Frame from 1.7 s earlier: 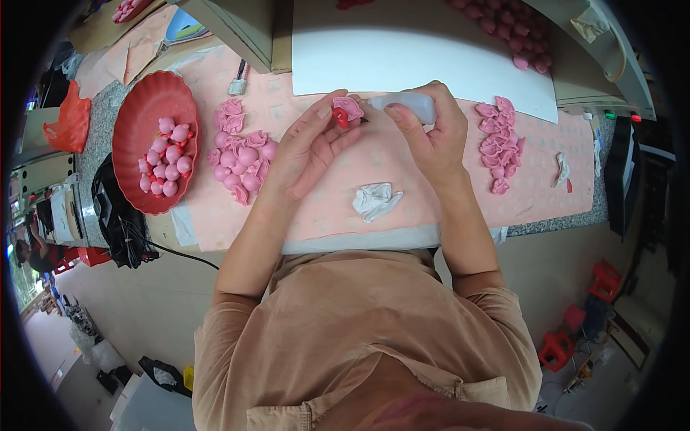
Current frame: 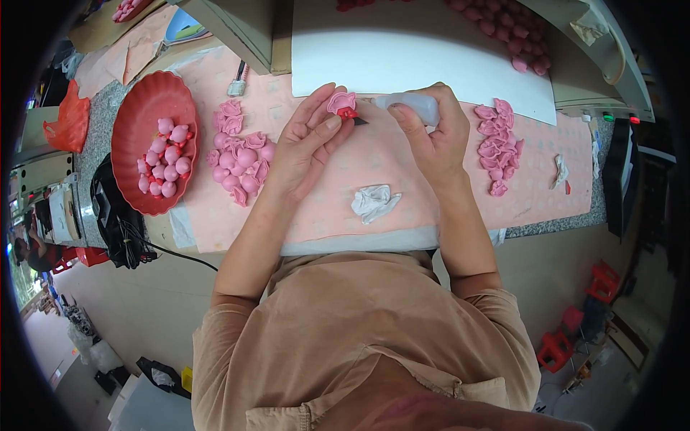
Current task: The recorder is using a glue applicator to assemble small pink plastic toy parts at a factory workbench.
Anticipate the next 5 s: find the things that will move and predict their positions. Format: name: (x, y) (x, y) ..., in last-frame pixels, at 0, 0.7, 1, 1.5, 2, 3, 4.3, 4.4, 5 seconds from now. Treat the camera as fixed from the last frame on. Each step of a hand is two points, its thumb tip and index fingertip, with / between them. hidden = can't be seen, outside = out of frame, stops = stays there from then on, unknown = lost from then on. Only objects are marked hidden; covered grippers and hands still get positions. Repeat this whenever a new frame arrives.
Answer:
translucent glue bottle with needle tip: (411, 108) (408, 110) (412, 111) (401, 113) (522, 151) (454, 158) (419, 160) (417, 162) (407, 149)
pink toy body with red feet: hidden (340, 103) (342, 103) (341, 104) (342, 107) (344, 117) (372, 141) (373, 142) (360, 135)
pink plastic half shell: hidden hidden hidden hidden hidden (429, 158) (382, 140) (381, 141) (366, 133)
right hand: (391, 106)/(409, 101) (385, 113)/(404, 106) (390, 112)/(406, 105) (379, 117)/(398, 109) (514, 156)/(518, 150) (437, 166)/(442, 160) (391, 162)/(383, 130) (392, 161)/(381, 130) (363, 150)/(368, 123)

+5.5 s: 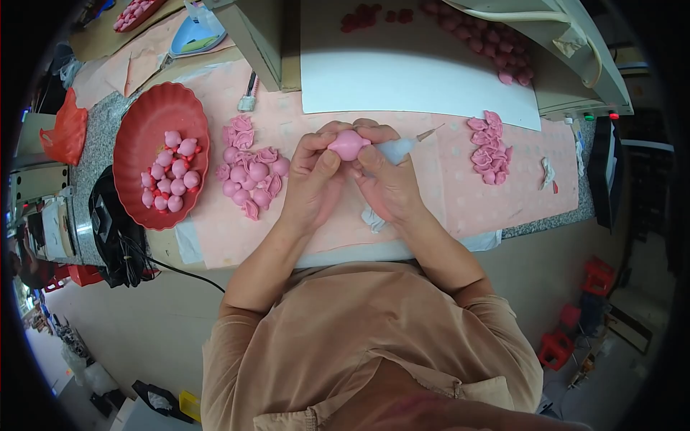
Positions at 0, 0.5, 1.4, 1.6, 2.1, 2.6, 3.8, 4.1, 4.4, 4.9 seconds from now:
translucent glue bottle with needle tip: (394, 151) (391, 149) (392, 149) (390, 150) (388, 132) (397, 136) (394, 130) (397, 133) (395, 137) (393, 138)
pink toy body with red feet: (346, 144) (344, 142) (358, 137) (357, 137) (353, 124) (356, 141) (351, 126) (355, 128) stops
pink plastic half shell: (349, 143) (347, 141) (365, 140) (364, 140) (359, 127) (360, 140) (354, 131) (358, 132) stops
left hand: (325, 160)/(326, 137) (326, 153)/(328, 135) (352, 154)/(345, 130) (353, 154)/(347, 130) (336, 135)/(337, 118) (342, 143)/(345, 133) (336, 133)/(343, 121) (348, 140)/(348, 123) (347, 145)/(348, 128) (347, 145)/(347, 130)
right hand: (364, 153)/(364, 133) (360, 150)/(365, 133) (366, 151)/(356, 125) (366, 151)/(356, 124) (370, 126)/(361, 114) (373, 140)/(365, 132) (367, 135)/(361, 123) (369, 138)/(364, 126) (368, 143)/(364, 132) (367, 144)/(363, 134)

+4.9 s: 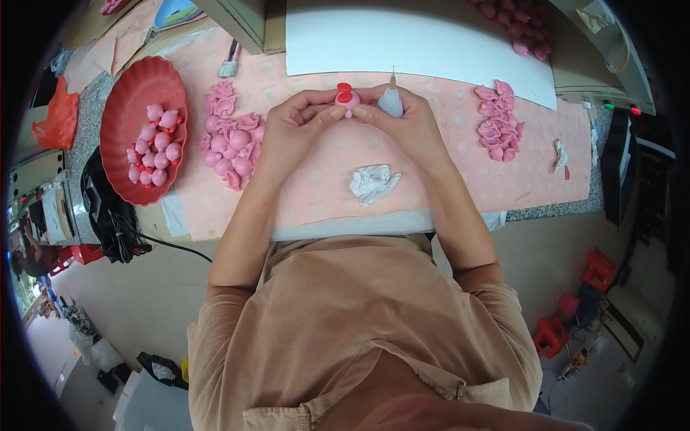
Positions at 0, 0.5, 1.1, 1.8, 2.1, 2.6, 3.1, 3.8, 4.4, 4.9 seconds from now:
pink plastic half shell: (349, 101) (348, 100) (347, 97) (346, 100) (346, 100) (347, 97) (348, 95) (347, 102) (347, 99) (338, 93)
left hand: (337, 109)/(339, 93) (337, 108)/(339, 92) (336, 104)/(338, 89) (334, 103)/(338, 91) (334, 104)/(338, 91) (334, 101)/(338, 87) (335, 98)/(338, 78) (332, 92)/(344, 94) (338, 97)/(346, 83) (312, 99)/(315, 83)
right hand: (360, 109)/(357, 98) (359, 107)/(356, 96) (360, 100)/(355, 92) (359, 101)/(354, 94) (359, 101)/(353, 94) (360, 97)/(354, 91) (363, 91)/(355, 92) (359, 91)/(355, 102) (359, 91)/(353, 101) (347, 108)/(347, 88)

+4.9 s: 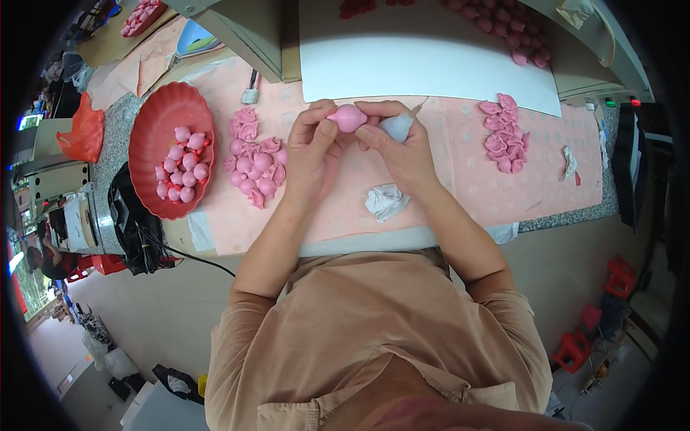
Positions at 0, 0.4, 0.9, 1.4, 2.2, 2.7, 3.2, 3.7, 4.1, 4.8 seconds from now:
translucent glue bottle with needle tip: (396, 127) (381, 122) (379, 124) (384, 122) (408, 124) (480, 160) (418, 70) (366, 2) (405, 43) (404, 103)
pink toy body with red feet: (346, 119) (334, 112) (334, 114) (339, 109) (318, 109) hidden hidden hidden hidden hidden
pink plastic half shell: (348, 117) (336, 111) (337, 114) (342, 108) (320, 108) hidden hidden hidden hidden hidden
pink plastic half shell: hidden hidden hidden hidden hidden hidden hidden hidden (287, 103) (365, 108)
red plastic toy feet: hidden hidden hidden hidden hidden hidden hidden (346, 7) (381, 34) (371, 70)
left hand: (325, 124)/(327, 109) (309, 116)/(321, 106) (307, 116)/(321, 109) (345, 122)/(337, 95) (319, 121)/(304, 97) (266, 244)/(401, 194) (345, 363)/(410, 338) (271, 152)/(265, 139) (273, 109)/(282, 98) (369, 110)/(366, 109)
right hand: (358, 130)/(356, 112) (349, 122)/(348, 106) (349, 121)/(350, 110) (363, 113)/(356, 102) (394, 102)/(381, 109) (463, 143)/(456, 138) (394, 72)/(393, 62) (352, 11)/(353, 5) (388, 22)/(376, 26) (376, 114)/(370, 102)

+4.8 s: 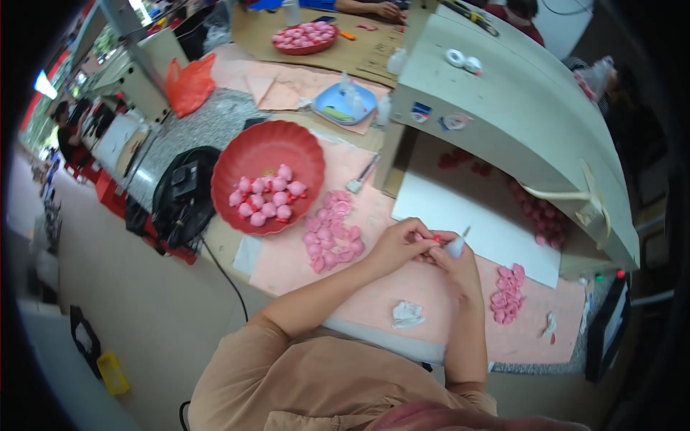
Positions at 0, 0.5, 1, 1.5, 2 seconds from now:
pink plastic half shell: (429, 239) (411, 215) (422, 227) (427, 228) (428, 230)
red plastic toy feet: (445, 215) (431, 232) (427, 234) (432, 233) (435, 234)
left hand: (432, 242)/(429, 240) (410, 210)/(418, 202) (419, 224)/(422, 216) (424, 228)/(416, 229) (426, 233)/(419, 233)
right hand: (434, 247)/(433, 236) (434, 235)/(432, 221) (428, 239)/(430, 227) stops

